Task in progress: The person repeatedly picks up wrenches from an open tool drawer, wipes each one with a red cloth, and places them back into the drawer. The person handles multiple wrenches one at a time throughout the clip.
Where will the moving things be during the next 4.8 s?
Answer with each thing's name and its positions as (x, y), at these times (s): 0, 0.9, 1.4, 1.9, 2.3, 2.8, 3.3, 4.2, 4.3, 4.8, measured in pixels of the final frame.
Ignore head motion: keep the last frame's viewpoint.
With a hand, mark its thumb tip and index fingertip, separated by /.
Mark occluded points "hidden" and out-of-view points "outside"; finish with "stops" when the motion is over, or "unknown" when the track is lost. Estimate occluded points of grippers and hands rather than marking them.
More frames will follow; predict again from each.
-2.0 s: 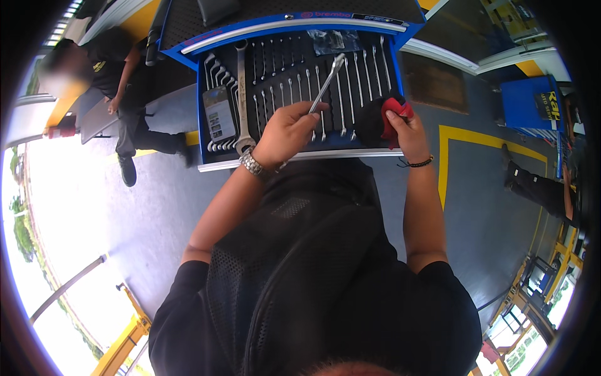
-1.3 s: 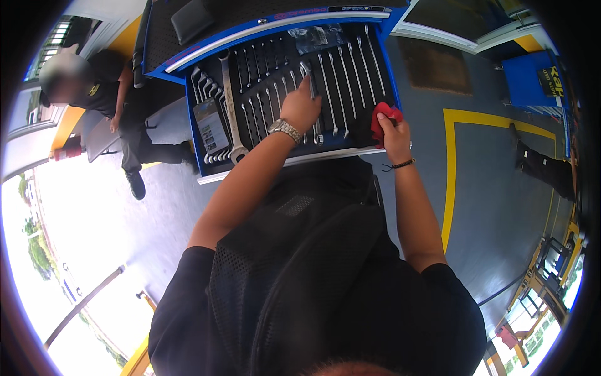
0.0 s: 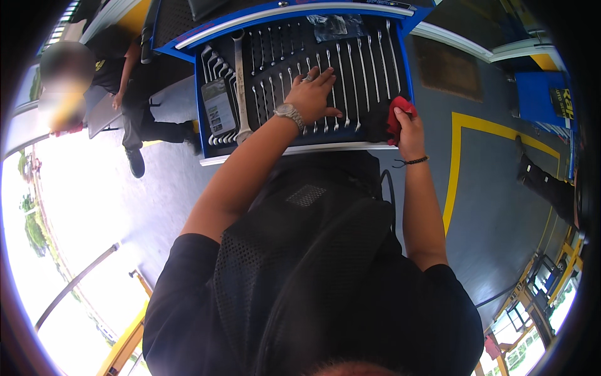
red and black cloth: (390, 119) (391, 118) (398, 114) (317, 123) (329, 137) (384, 125) (409, 139) (443, 77) (393, 75) (368, 82)
silver combination wrench: (343, 86) (343, 82) (342, 106) (276, 316) (304, 203) (246, 234) (268, 258) (393, 196) (371, 198) (397, 44)
left hand: (339, 115)/(332, 76) (339, 123)/(345, 122) (345, 103)/(341, 99) (314, 146)/(318, 138) (321, 174)/(308, 162) (271, 191)/(253, 185) (264, 167)/(246, 166) (320, 168)/(316, 161) (329, 167)/(328, 158) (317, 133)/(321, 117)
right hand: (396, 108)/(392, 103) (402, 105)/(397, 101) (427, 107)/(412, 96) (333, 145)/(331, 105) (345, 138)/(348, 121) (398, 131)/(397, 113) (411, 155)/(414, 131) (502, 82)/(474, 62) (447, 63)/(422, 52) (380, 67)/(368, 61)

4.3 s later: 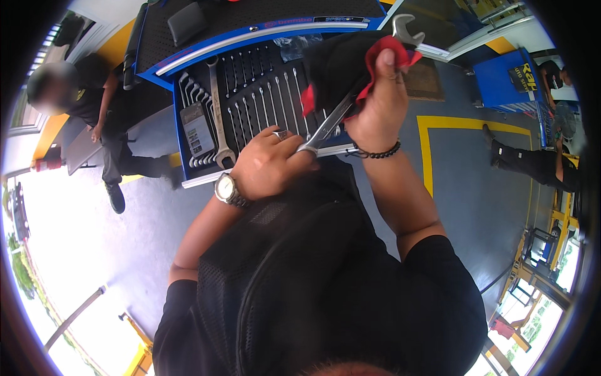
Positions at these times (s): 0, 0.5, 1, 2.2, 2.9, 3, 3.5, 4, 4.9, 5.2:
red and black cloth: (352, 70) (332, 85) (319, 123) (346, 115) (314, 125) (317, 127) (334, 125) (363, 119) (361, 120) (358, 124)
silver combination wrench: (346, 105) (353, 34) (247, 98) (290, 106) (301, 88) (300, 86) (288, 85) (304, 98) (311, 100) (311, 99)
left hand: (307, 167)/(305, 158) (293, 134)/(295, 117) (247, 93)/(259, 86) (266, 105)/(274, 100) (300, 95)/(300, 97) (299, 97)/(300, 97) (285, 88)/(284, 81) (306, 104)/(293, 83) (317, 115)/(301, 82) (316, 121)/(303, 81)
right hand: (394, 52)/(373, 48) (341, 70)/(330, 67) (313, 125)/(310, 113) (343, 110)/(335, 103) (321, 139)/(324, 134) (320, 136)/(322, 133) (330, 123)/(325, 114) (360, 117)/(360, 110) stops

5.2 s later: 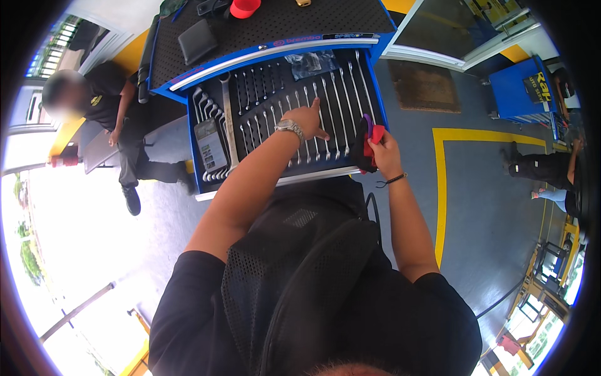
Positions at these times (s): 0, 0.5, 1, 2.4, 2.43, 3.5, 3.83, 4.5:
red and black cloth: (368, 143) (374, 141) (374, 138) (345, 156) (345, 158) (460, 96) (451, 79) (443, 96)
silver combination wrench: (331, 118) (331, 118) (370, 120) (382, 245) (377, 250) (426, 164) (511, 241) (491, 226)
left hand: (327, 139)/(315, 98) (328, 145)/(336, 125) (337, 155)/(338, 149) (222, 189)/(234, 185) (215, 195)/(229, 189) (289, 148)/(305, 176) (316, 147)/(317, 180) (290, 142)/(296, 174)
right hand: (370, 139)/(367, 131) (376, 135)/(374, 127) (387, 131)/(378, 123) (360, 167)/(362, 158) (363, 170)/(364, 160) (491, 122)/(480, 72) (459, 82)/(461, 69) (424, 113)/(444, 88)

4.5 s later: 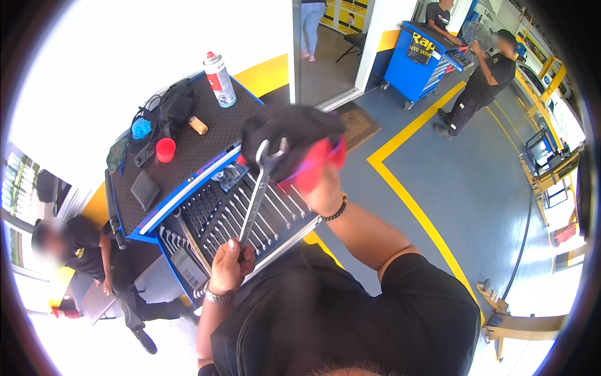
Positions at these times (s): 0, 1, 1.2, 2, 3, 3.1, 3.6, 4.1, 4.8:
red and black cloth: (299, 146) (252, 230) (260, 239) (278, 215) (290, 206) (291, 208) (268, 229) (273, 216) (265, 187)
silver combination wrench: (254, 207) (228, 214) (233, 222) (191, 242) (203, 252) (204, 257) (195, 244) (206, 242) (253, 226)
left hand: (230, 238)/(248, 259) (217, 230)/(220, 211) (212, 224)/(224, 218) (147, 255)/(154, 244) (142, 264)/(146, 253) (139, 265)/(142, 254) (134, 274)/(136, 254) (160, 281)/(157, 260) (234, 268)/(236, 248)
right hand: (293, 167)/(296, 140) (244, 230)/(243, 228) (257, 245)/(257, 242) (277, 220)/(269, 202) (310, 177)/(282, 181) (312, 176)/(283, 179) (280, 205)/(262, 207) (268, 204)/(258, 197) (271, 186)/(257, 171)

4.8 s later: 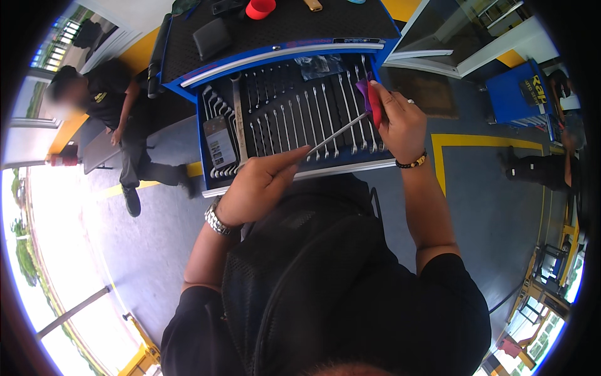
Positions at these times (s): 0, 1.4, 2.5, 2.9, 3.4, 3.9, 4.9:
red and black cloth: (372, 102) (410, 119) (374, 137) (375, 168) (375, 164) (356, 148) (346, 153)
silver combination wrench: (336, 133) (305, 119) (318, 146) (328, 156) (361, 110) (339, 103) (330, 107)
left hand: (291, 170)/(304, 147) (261, 180)/(264, 154) (261, 186)/(287, 180) (290, 168)/(294, 170) (296, 146)/(293, 143) (296, 157)/(293, 157) (303, 162)/(298, 160)
right hand: (378, 105)/(376, 81) (420, 113)/(427, 87) (385, 125)/(375, 110) (370, 148)/(360, 144) (379, 140)/(380, 137) (355, 146)/(354, 123) (348, 160)/(345, 126)

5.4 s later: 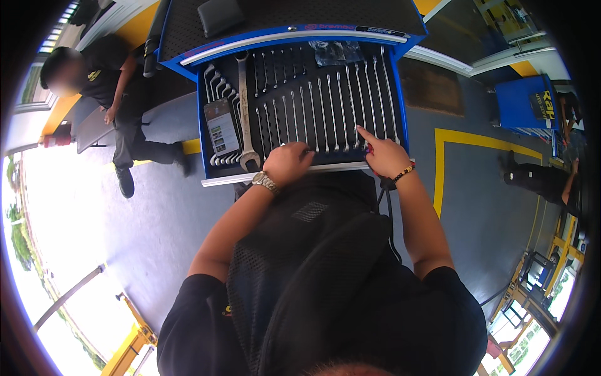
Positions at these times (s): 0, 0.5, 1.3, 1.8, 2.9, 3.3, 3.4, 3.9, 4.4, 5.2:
red and black cloth: (369, 149) (365, 149) (390, 161) (390, 162) (394, 167) (369, 152) (365, 150) (382, 139) (394, 133) (424, 120)
silver combination wrench: (362, 102) (362, 102) (362, 102) (362, 102) (362, 102) (366, 102) (364, 99) (349, 101) (389, 105) (397, 155)
left hand: (311, 154)/(305, 150) (310, 153)/(305, 150) (311, 154)/(305, 150) (311, 153)/(306, 150) (309, 153)/(304, 148) (331, 143)/(327, 138) (345, 127)/(347, 129) (345, 115)/(346, 123) (356, 159)/(353, 154) (341, 188)/(345, 185)
right hand: (373, 155)/(359, 128) (362, 151)/(364, 144) (357, 141)/(357, 120) (356, 144)/(358, 122) (360, 143)/(367, 133) (367, 127)/(372, 121) (365, 122)/(368, 117) (415, 132)/(398, 121) (423, 133)/(407, 113) (471, 134)/(454, 104)

